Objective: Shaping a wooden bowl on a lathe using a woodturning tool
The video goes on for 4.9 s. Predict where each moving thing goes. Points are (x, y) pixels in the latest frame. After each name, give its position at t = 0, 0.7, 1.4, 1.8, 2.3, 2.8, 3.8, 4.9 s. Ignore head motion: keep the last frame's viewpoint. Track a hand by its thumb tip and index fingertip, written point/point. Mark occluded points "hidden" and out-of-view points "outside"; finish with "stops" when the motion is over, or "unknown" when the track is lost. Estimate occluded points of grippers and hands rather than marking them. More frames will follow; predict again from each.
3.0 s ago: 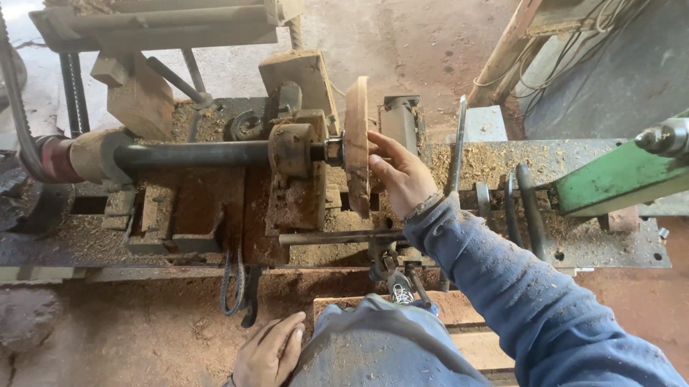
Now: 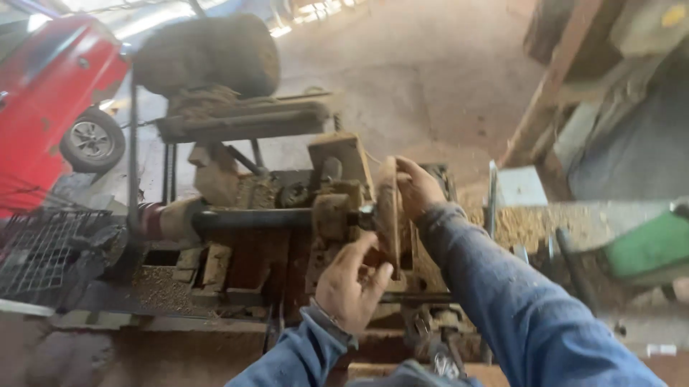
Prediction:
left hand: (386, 268)/(373, 236) (397, 244)/(381, 218) (395, 255)/(380, 227) (398, 256)/(382, 229) (400, 260)/(384, 231) (396, 260)/(383, 232) (382, 268)/(364, 230) (404, 273)/(382, 229)
right hand: (396, 178)/(392, 162) (406, 175)/(392, 157) (403, 170)/(392, 155) (403, 169)/(392, 156) (403, 167)/(391, 158) (401, 166)/(390, 156) (389, 172)/(384, 155) (411, 225)/(401, 236)

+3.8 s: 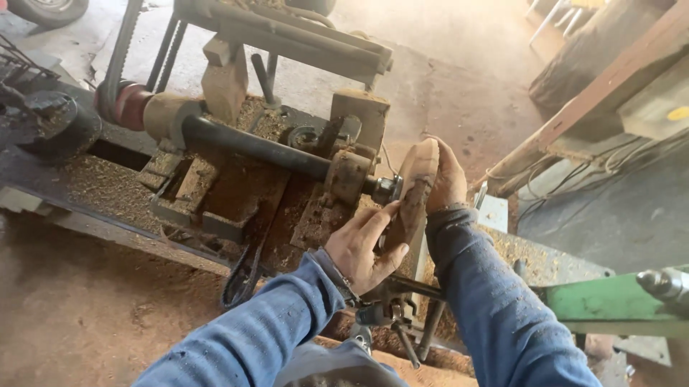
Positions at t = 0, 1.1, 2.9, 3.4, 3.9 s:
round wooden bowl blank: (413, 196) (419, 196) (383, 190) (403, 194) (410, 198)
left hand: (405, 247)/(400, 203) (419, 258)/(412, 209) (380, 243)/(345, 257) (391, 243)/(361, 249) (413, 228)/(398, 208)
right hand: (429, 154)/(432, 135) (475, 216)/(459, 223) (514, 380)/(509, 376) unknown

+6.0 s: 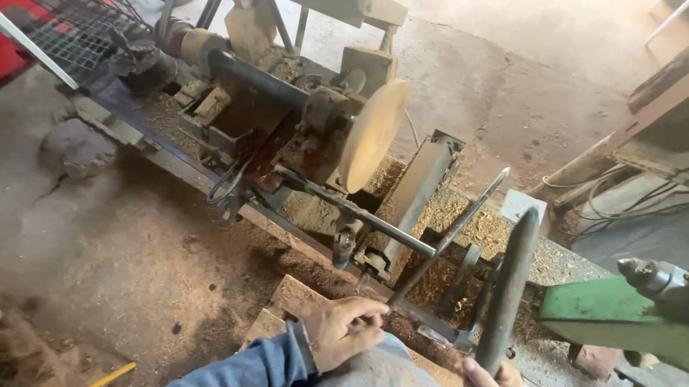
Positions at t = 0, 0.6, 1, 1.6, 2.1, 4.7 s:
thick dark woodturning tool: (508, 290) (242, 207) (278, 275) (302, 272) (299, 263) (298, 263)
left hand: (383, 331)/(387, 313) (202, 275)/(224, 285) (262, 322)/(272, 314) (298, 327)/(287, 278) (294, 315)/(284, 269) (287, 314)/(283, 267)
right hand: (465, 360)/(460, 363) (211, 304)/(234, 291) (254, 249)/(251, 248) (302, 219)/(309, 238) (300, 221)/(307, 232) (296, 218)/(308, 229)

